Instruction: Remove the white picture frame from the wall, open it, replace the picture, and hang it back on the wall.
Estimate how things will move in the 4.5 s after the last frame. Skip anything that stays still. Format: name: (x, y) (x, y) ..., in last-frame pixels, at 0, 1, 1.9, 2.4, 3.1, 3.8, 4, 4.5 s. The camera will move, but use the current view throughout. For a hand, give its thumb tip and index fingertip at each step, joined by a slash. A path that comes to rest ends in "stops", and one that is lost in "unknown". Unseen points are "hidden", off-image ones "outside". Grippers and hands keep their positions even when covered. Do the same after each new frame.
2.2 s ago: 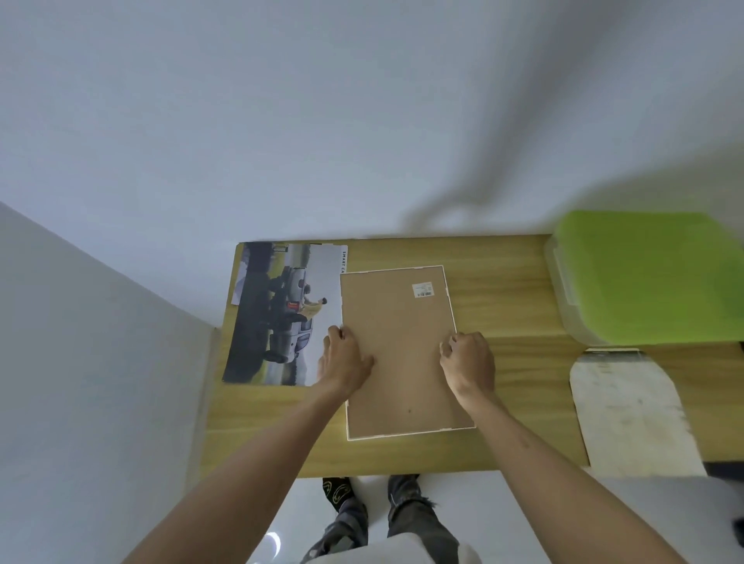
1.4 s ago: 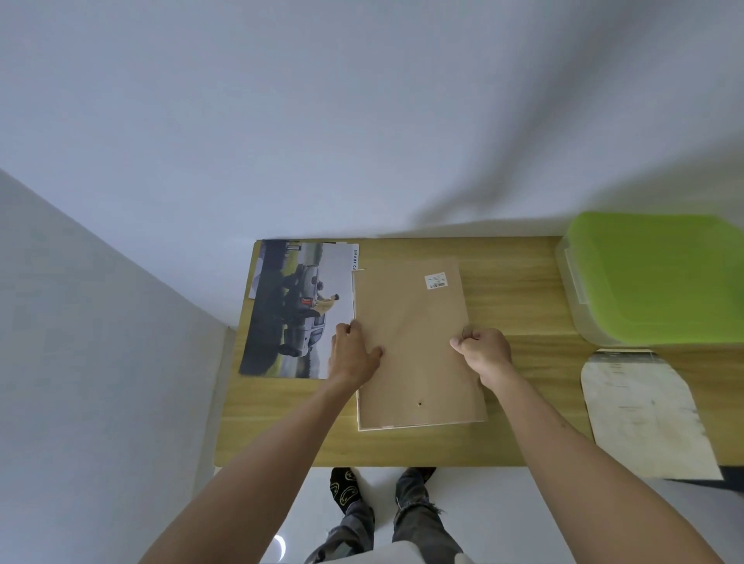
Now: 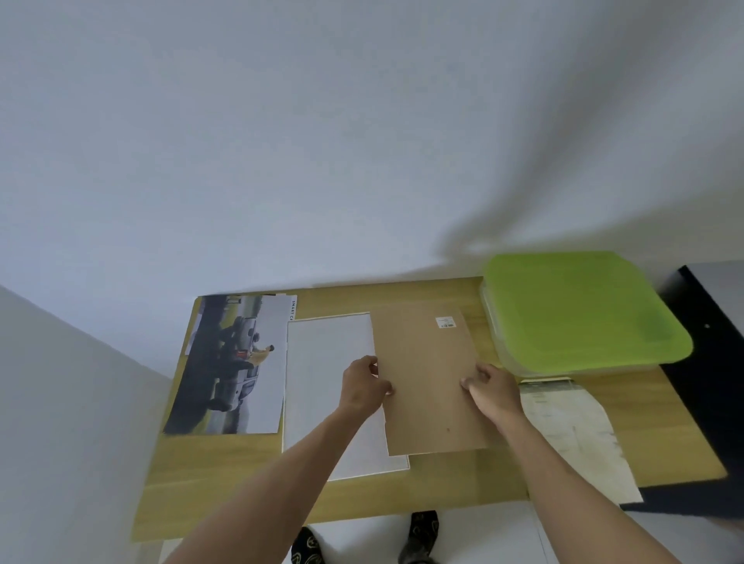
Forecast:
large brown backing board: (428, 378) (451, 359) (449, 365) stops
white paper sheet: (331, 390) (331, 390) (331, 390) (331, 390) (340, 393) (325, 366) (342, 364) (482, 369)
left hand: (387, 393)/(388, 372) (420, 398)/(423, 391) (232, 389)/(213, 377) (313, 401)/(282, 368) (301, 390)/(299, 365) (283, 342)/(289, 309) (296, 335)/(300, 306) (406, 367)/(401, 360)
right hand: (468, 381)/(476, 369) (486, 382)/(492, 367) (286, 386)/(286, 365) (342, 375)/(367, 344) (357, 368)/(372, 347) (356, 304)/(365, 276) (385, 300)/(387, 304) (557, 343)/(556, 347)

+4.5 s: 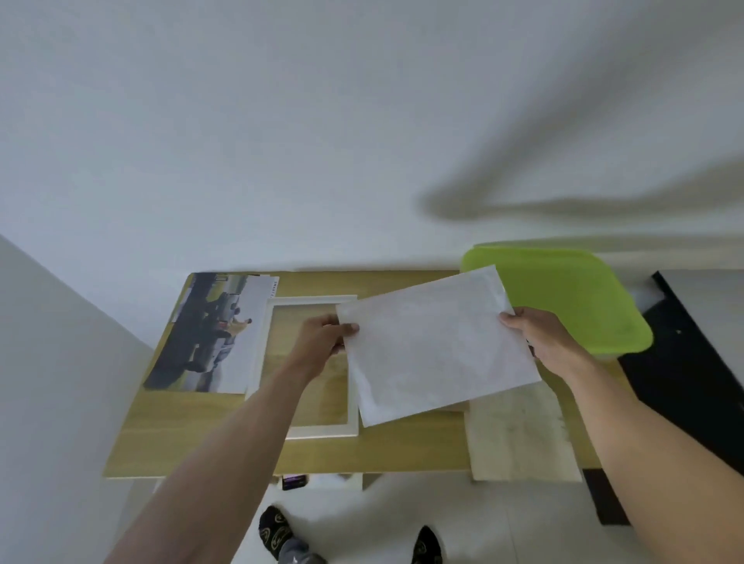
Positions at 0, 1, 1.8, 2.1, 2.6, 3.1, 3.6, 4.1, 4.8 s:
white paper sheet: (436, 345) (547, 417) (539, 412) stops
left hand: (357, 332)/(355, 327) (477, 396)/(479, 381) (516, 426)/(499, 387) (508, 419)/(483, 394) (386, 373)/(370, 356) (248, 348)/(235, 336) (186, 364)/(156, 349) (177, 369)/(154, 355) (149, 329)/(152, 309)
right hand: (499, 319)/(499, 324) (627, 404)/(628, 405) (573, 411)/(580, 386) (558, 406)/(563, 386) (420, 374)/(427, 356) (270, 354)/(280, 333) (217, 373)/(221, 346) (222, 383)/(216, 351) (170, 305)/(190, 299)

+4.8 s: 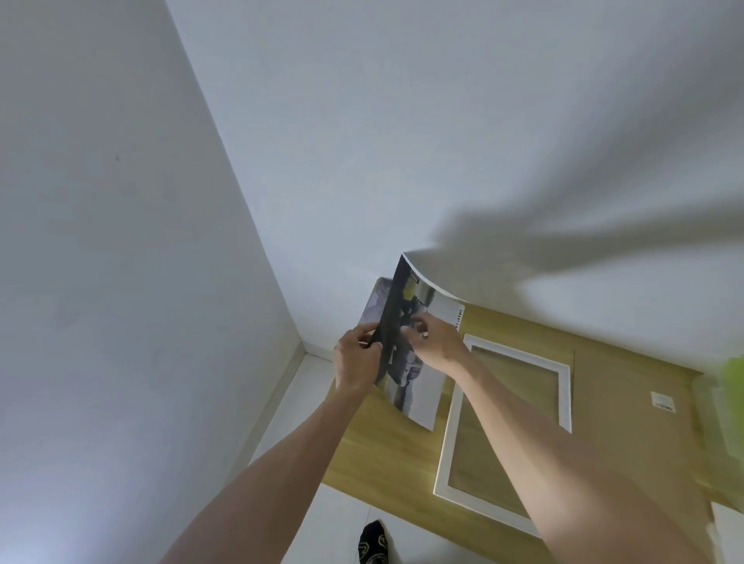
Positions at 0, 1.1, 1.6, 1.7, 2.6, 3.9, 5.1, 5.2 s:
large brown backing board: (637, 454) (637, 454) (637, 454) (637, 454) (637, 454) (641, 449) (571, 430) (551, 425)
picture of man and pickup truck: (416, 349) (552, 377) (561, 441) (561, 446) (588, 443) outside stops
left hand: (375, 345)/(381, 324) (466, 366)/(466, 344) (470, 406)/(483, 394) (474, 417)/(475, 408) (461, 411)/(463, 411) (610, 466)/(595, 431) (522, 442)/(522, 413) (500, 441)/(501, 410)
right hand: (402, 328)/(410, 321) (580, 357)/(584, 340) (567, 441)/(574, 413) (564, 448)/(571, 421) (562, 438)/(569, 414) (690, 504)/(698, 480) (623, 480)/(628, 451) (600, 478)/(606, 447)

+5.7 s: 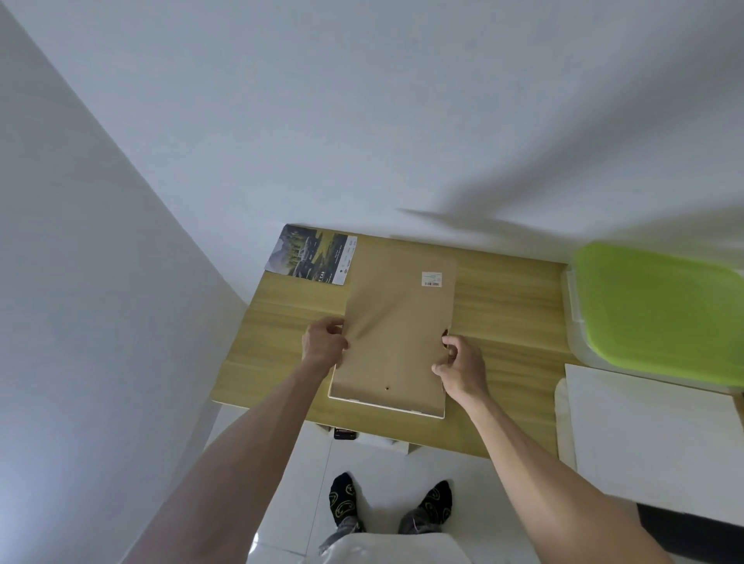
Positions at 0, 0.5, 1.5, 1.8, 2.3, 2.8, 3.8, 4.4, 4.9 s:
large brown backing board: (395, 334) (393, 340) (394, 337) (394, 337) (394, 337) (394, 337) (398, 294) (433, 262) hidden
large white picture frame: (392, 342) (392, 342) (392, 342) (392, 342) (392, 342) (392, 342) (398, 297) (423, 250) (594, 245)
left hand: (343, 351)/(347, 326) (339, 356)/(349, 339) (392, 330)/(377, 288) (390, 332)/(378, 292) (387, 345)/(374, 297) (361, 398)/(368, 327) (358, 285)/(355, 269) (426, 231)/(450, 215) (535, 180)/(499, 152)
right hand: (443, 369)/(443, 344) (440, 374)/(444, 349) (416, 324)/(433, 298) (414, 325)/(431, 301) (413, 334)/(426, 305) (409, 379)/(415, 344) (440, 303)/(438, 295) (467, 151)/(486, 142) (659, 130)/(673, 99)

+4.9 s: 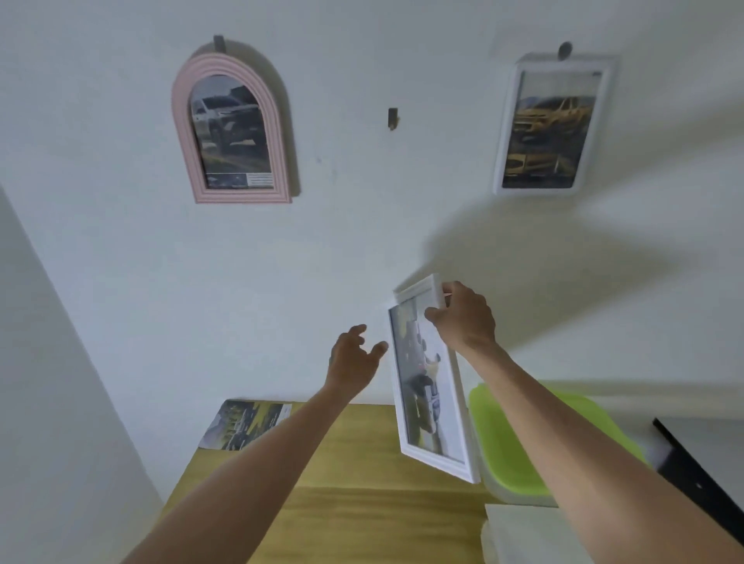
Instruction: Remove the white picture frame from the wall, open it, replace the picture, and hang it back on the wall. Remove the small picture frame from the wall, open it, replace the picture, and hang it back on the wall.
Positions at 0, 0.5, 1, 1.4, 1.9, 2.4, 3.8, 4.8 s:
large white picture frame: (428, 378) (416, 320) (393, 228) (389, 211) stops
picture of man and pickup truck: (423, 377) (415, 320) (393, 229) (388, 211) (383, 205) stops
left hand: (384, 341)/(366, 327) (363, 274)/(357, 275) (340, 173)/(333, 180) (341, 157)/(331, 162) (336, 162)/(327, 164) (336, 158)/(322, 158) (391, 157)/(378, 129) (514, 133)/(511, 128)
right hand: (432, 311)/(437, 296) (481, 260)/(473, 234) (454, 166)/(444, 142) (444, 154)/(442, 128) (438, 164)/(438, 148) (438, 162)/(444, 154) (483, 151)/(494, 141) (587, 135)/(596, 126)

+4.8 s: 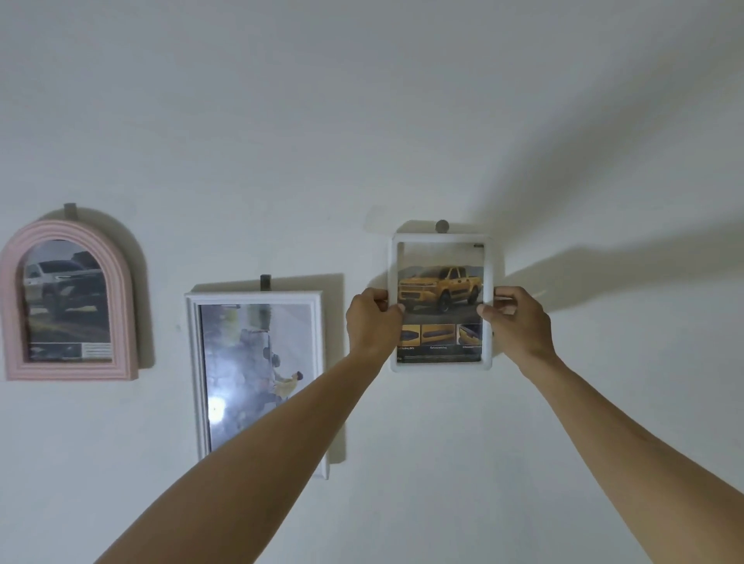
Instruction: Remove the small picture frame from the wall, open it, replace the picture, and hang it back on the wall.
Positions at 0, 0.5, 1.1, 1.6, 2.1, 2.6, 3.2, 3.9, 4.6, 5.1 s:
small white picture frame: (441, 302) (381, 371) outside outside outside outside outside outside outside outside
left hand: (397, 304)/(395, 297) (333, 376)/(326, 369) outside outside outside outside outside outside outside outside
right hand: (482, 305)/(492, 295) (428, 375)/(438, 355) outside outside outside outside outside outside outside outside

